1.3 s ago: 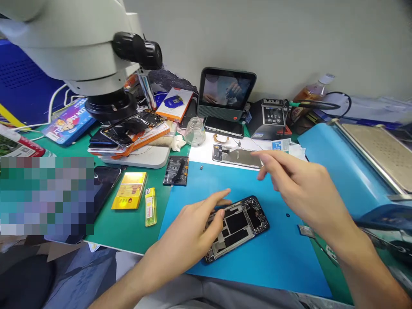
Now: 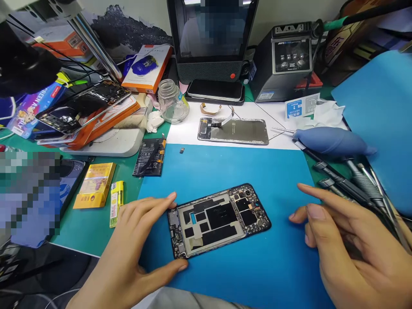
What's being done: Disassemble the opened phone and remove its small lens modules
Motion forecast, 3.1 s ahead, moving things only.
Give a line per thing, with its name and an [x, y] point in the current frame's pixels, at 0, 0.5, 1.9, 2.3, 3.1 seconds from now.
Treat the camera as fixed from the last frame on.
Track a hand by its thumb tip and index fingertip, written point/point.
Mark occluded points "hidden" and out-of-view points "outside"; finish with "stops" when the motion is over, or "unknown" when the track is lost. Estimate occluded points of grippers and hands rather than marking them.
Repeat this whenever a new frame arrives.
left hand: [176, 239]/[172, 193] [171, 237]/[167, 195] [174, 236]/[167, 188] [170, 231]/[168, 189] [174, 232]/[167, 189]

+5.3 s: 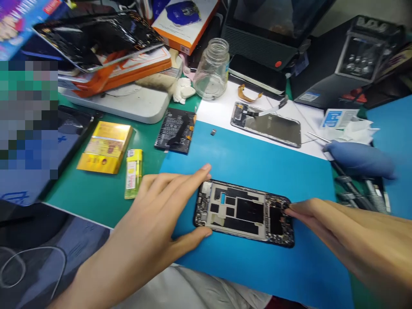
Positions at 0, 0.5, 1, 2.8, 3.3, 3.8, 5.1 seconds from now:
left hand: [198, 214]/[208, 165] [200, 215]/[209, 163] [197, 213]/[210, 163] [259, 226]/[249, 207] [255, 226]/[246, 207] [256, 227]/[248, 206] [242, 224]/[248, 207]

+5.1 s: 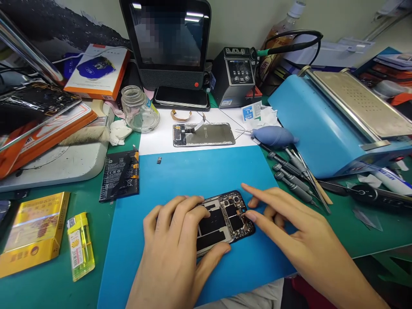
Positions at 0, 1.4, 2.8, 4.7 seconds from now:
square silver camera module: [236, 199] [240, 201] [168, 158] [168, 158]
left hand: [211, 231]/[206, 215] [210, 231]/[206, 214] [228, 239]/[209, 213] [195, 247]/[180, 206]
right hand: [249, 208]/[242, 185] [246, 198]/[243, 200] [174, 153]/[170, 149] [239, 192]/[234, 192]

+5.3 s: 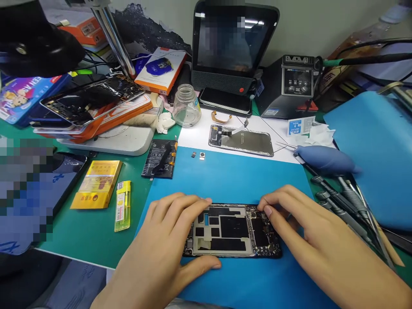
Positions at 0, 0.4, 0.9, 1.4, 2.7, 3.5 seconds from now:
left hand: [214, 249]/[208, 201] [213, 247]/[209, 199] [211, 243]/[209, 198] stops
right hand: [263, 203]/[261, 211] [257, 201]/[260, 212] [265, 198]/[264, 216] [266, 196]/[262, 205] [272, 216]/[259, 215] [263, 207]/[259, 213]

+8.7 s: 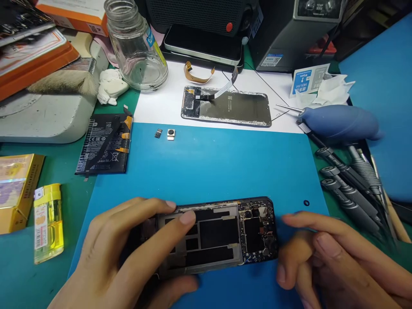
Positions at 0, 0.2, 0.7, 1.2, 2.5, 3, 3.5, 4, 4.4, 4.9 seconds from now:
tiny black lens module: [255, 213] [255, 213] [255, 213] hidden hidden hidden hidden hidden [191, 138] [194, 142]

